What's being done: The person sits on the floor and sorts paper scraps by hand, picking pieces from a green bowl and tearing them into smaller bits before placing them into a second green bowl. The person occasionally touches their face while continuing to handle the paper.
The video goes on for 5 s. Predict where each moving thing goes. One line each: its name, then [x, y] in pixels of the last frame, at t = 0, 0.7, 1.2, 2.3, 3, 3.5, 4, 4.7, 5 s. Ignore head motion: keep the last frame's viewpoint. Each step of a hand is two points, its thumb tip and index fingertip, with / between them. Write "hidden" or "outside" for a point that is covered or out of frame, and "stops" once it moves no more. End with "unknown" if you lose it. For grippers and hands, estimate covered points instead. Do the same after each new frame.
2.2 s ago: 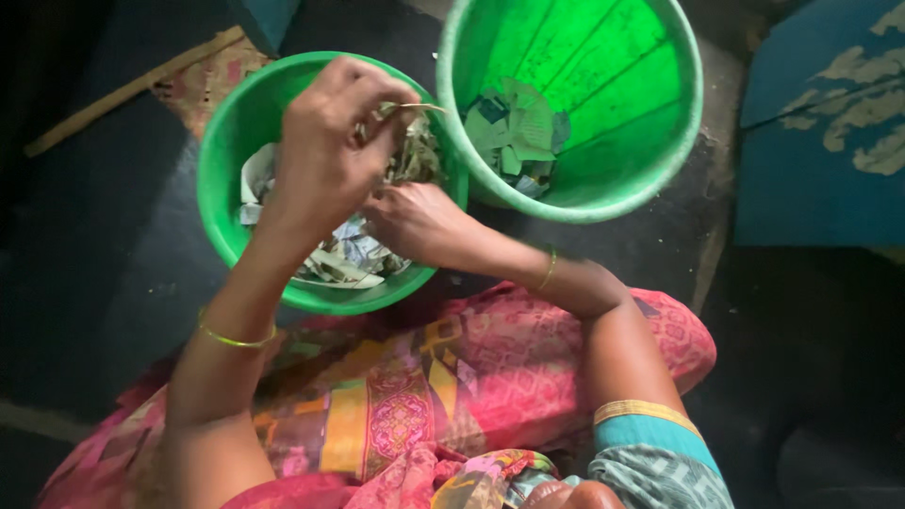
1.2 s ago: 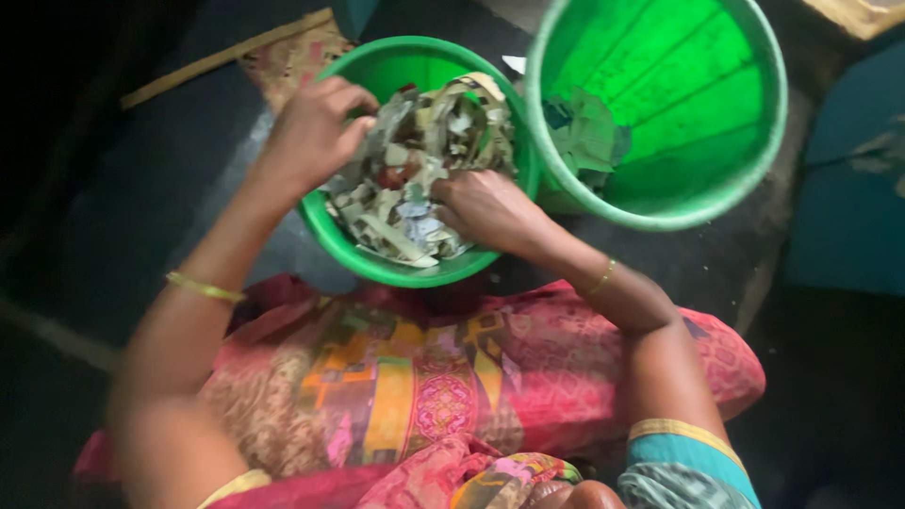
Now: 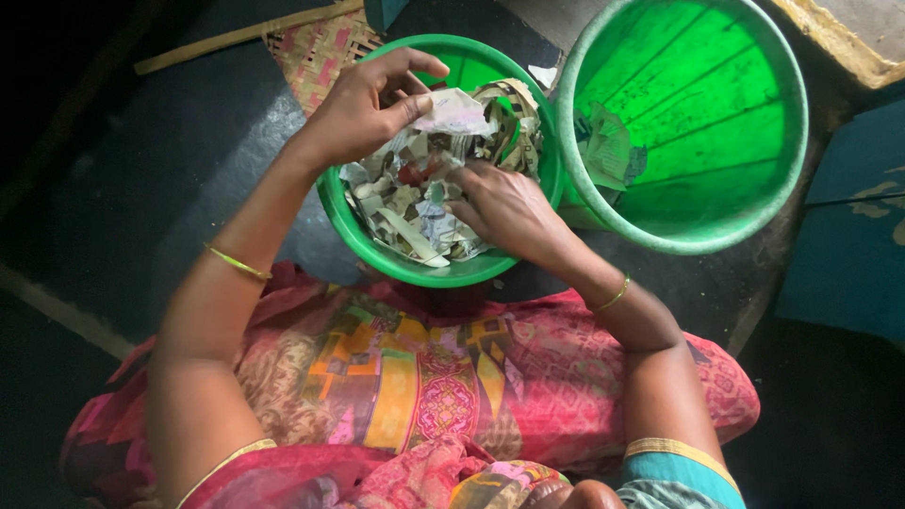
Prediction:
pinkish white paper scrap: [452, 113] [454, 140] [447, 145] [443, 152] [440, 155] [437, 154] [454, 163] hidden hidden
large printed paper piece: hidden hidden hidden [405, 77] [419, 79] [412, 79] [411, 21] [600, 193] [600, 193]
left hand: [425, 102]/[440, 74] [433, 111]/[443, 98] [386, 133]/[393, 107] [380, 64]/[375, 54] [380, 72]/[371, 61] [371, 70]/[362, 63] [362, 36]/[348, 24] [591, 118]/[596, 71] [466, 107]/[463, 83]
right hand: [448, 208]/[450, 179] [484, 147]/[487, 133] [479, 150]/[481, 135] [476, 158]/[476, 144] [471, 160]/[473, 147] [471, 161]/[470, 149] [486, 159]/[483, 146] [745, 118]/[785, 77] [567, 137]/[578, 116]

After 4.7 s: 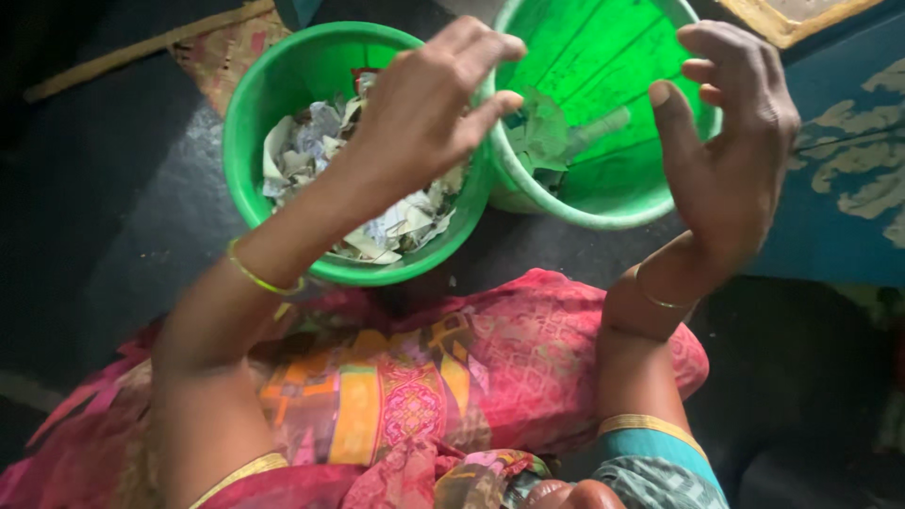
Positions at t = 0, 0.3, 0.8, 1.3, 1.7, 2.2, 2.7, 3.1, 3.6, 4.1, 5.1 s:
small red piece: [350, 173] [350, 173] [350, 173] [350, 173] [350, 173] hidden hidden hidden hidden [384, 171] [454, 116]
left hand: [510, 103]/[507, 56] [388, 105]/[381, 82] [332, 116]/[333, 87] [332, 122]/[340, 106] [345, 148]/[340, 131] [363, 168]/[330, 142] [356, 194]/[326, 156] [341, 144]/[333, 117] [379, 169]/[354, 130] [389, 171]/[367, 145] [356, 123]/[355, 108]
right hand: [651, 88]/[681, 45] [491, 125]/[498, 102] [379, 176]/[369, 161] [377, 180]/[371, 164] [377, 180]/[371, 166] [377, 180]/[371, 166] [375, 181]/[372, 166] [375, 181]/[369, 164] [369, 187]/[363, 144] [369, 200]/[360, 141] [422, 142]/[436, 98]

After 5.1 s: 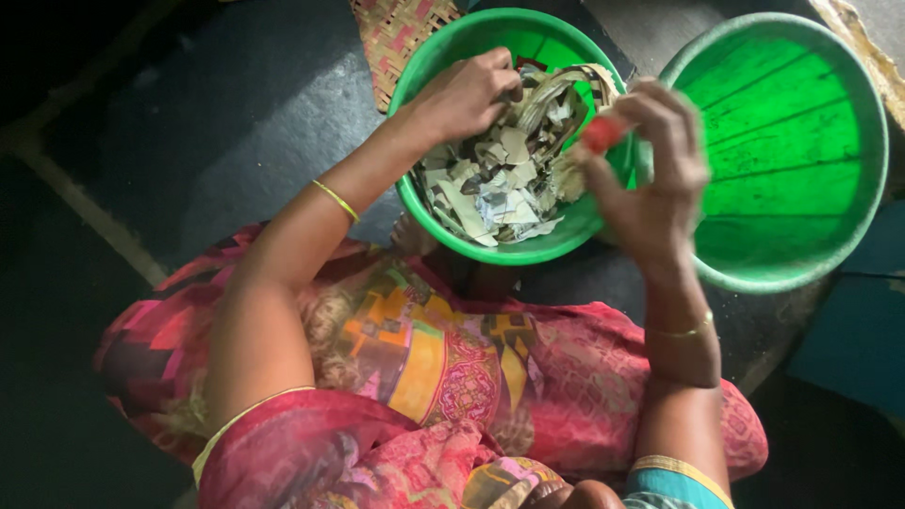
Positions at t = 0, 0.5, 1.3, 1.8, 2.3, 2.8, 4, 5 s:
small bluish white paper scrap: hidden [522, 107] [530, 129] [541, 123] [602, 105] hidden hidden hidden
left hand: [509, 109]/[512, 95] [513, 106]/[537, 76] [523, 139]/[541, 119] [489, 136]/[500, 111] [490, 163]/[504, 134] [483, 153]/[495, 137] [487, 161]/[502, 148] [494, 158]/[507, 147]
right hand: [587, 148]/[626, 111] [601, 151]/[638, 112] [544, 149]/[554, 138] [549, 145]/[559, 137] [613, 129]/[628, 125] [755, 116]/[801, 89] [510, 212]/[508, 180] [526, 208]/[523, 199]

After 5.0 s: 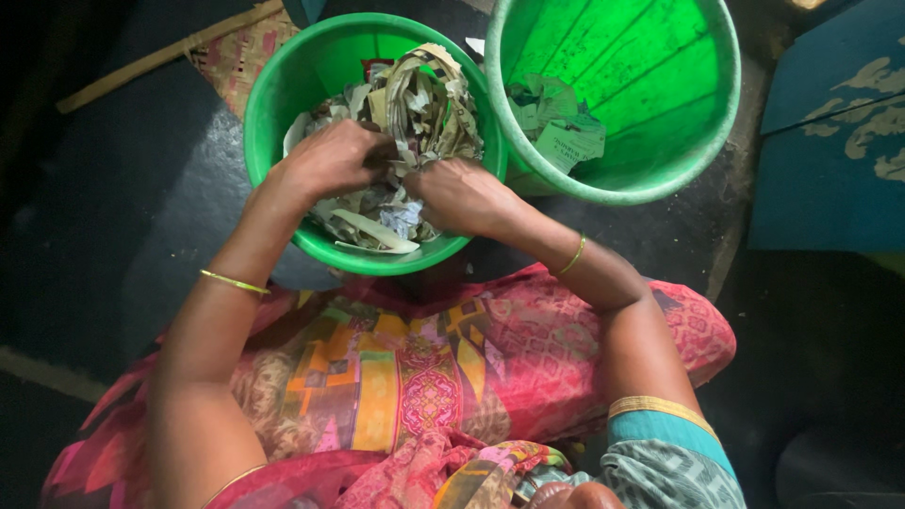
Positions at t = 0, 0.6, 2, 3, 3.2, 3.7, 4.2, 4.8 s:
small pale paper scrap: hidden hidden [394, 156] [588, 49] hidden hidden hidden hidden
left hand: [384, 170]/[393, 153] [382, 169]/[394, 150] [396, 155]/[393, 140] [390, 128]/[382, 115] [383, 138]/[384, 119] [387, 198]/[388, 173] [383, 184]/[386, 166] [390, 170]/[395, 149]
right hand: [433, 205]/[428, 197] [437, 214]/[421, 208] [410, 161]/[402, 145] [580, 68]/[577, 38] [487, 111]/[478, 94] [405, 188]/[415, 175] [422, 212]/[416, 193] [401, 196]/[400, 158]

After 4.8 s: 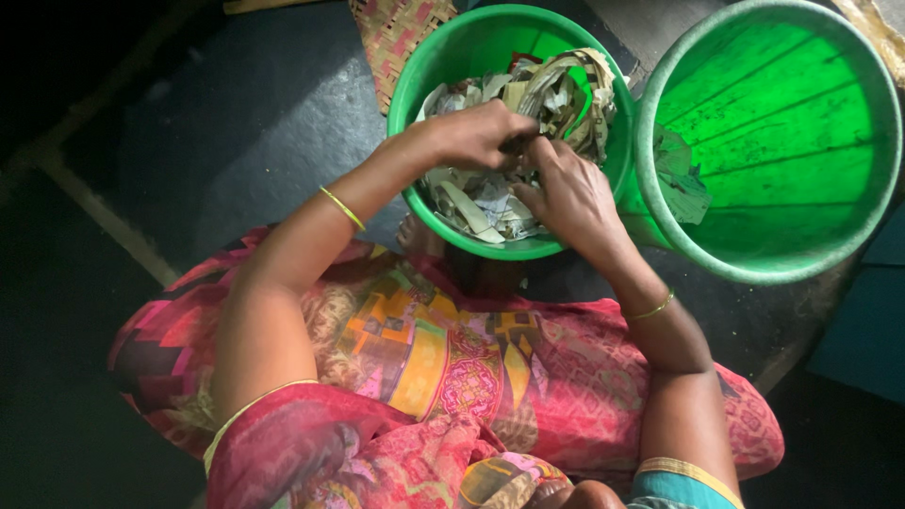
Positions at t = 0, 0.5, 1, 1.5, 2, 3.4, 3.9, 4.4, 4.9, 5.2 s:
left hand: [511, 165]/[523, 147] [517, 174]/[537, 136] [503, 164]/[526, 147] [506, 160]/[514, 142] [502, 143]/[504, 135] [481, 126]/[483, 125] [507, 119]/[515, 101] [533, 136]/[544, 95] [516, 120]/[543, 104] [493, 118]/[507, 109]
right hand: [518, 193]/[532, 157] [518, 181]/[534, 161] [528, 182]/[534, 159] [527, 175]/[530, 163] [667, 138]/[658, 138] [518, 175]/[522, 165] [519, 175]/[526, 158] [529, 170]/[544, 117] [545, 151]/[546, 127] [542, 154]/[542, 136]

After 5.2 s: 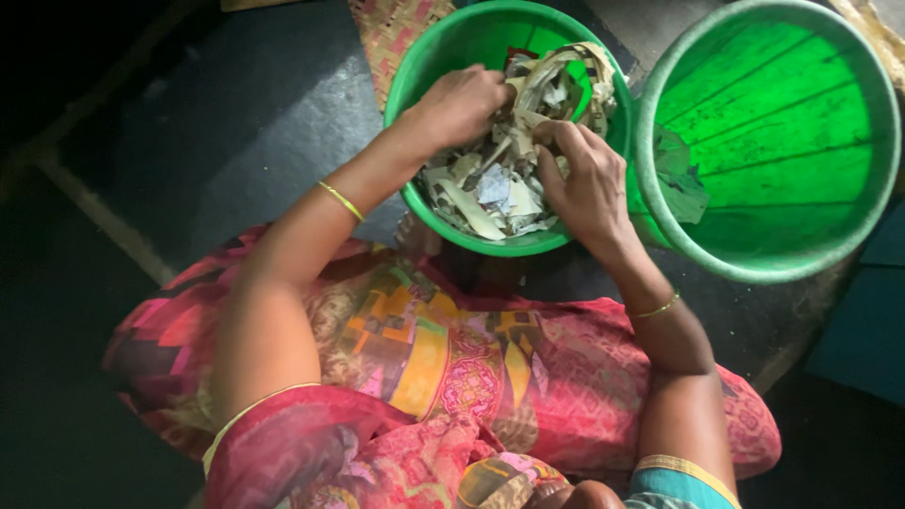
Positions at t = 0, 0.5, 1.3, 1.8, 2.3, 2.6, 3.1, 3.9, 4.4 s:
tan paper scrap: [529, 130] [698, 74] hidden hidden hidden hidden hidden hidden hidden
left hand: [491, 113]/[505, 105] [483, 122]/[496, 116] [475, 119]/[485, 110] [475, 116]/[488, 108] [477, 115]/[486, 110] [471, 118]/[480, 112] [469, 104]/[473, 105] [470, 100]/[474, 99] [517, 163]/[542, 145]
right hand: [540, 149]/[540, 131] [715, 118]/[705, 104] [516, 194]/[517, 174] [523, 221]/[506, 198] [525, 218]/[505, 204] [520, 213]/[516, 209] [526, 202]/[516, 192] [586, 157]/[576, 133] [557, 161]/[564, 152]

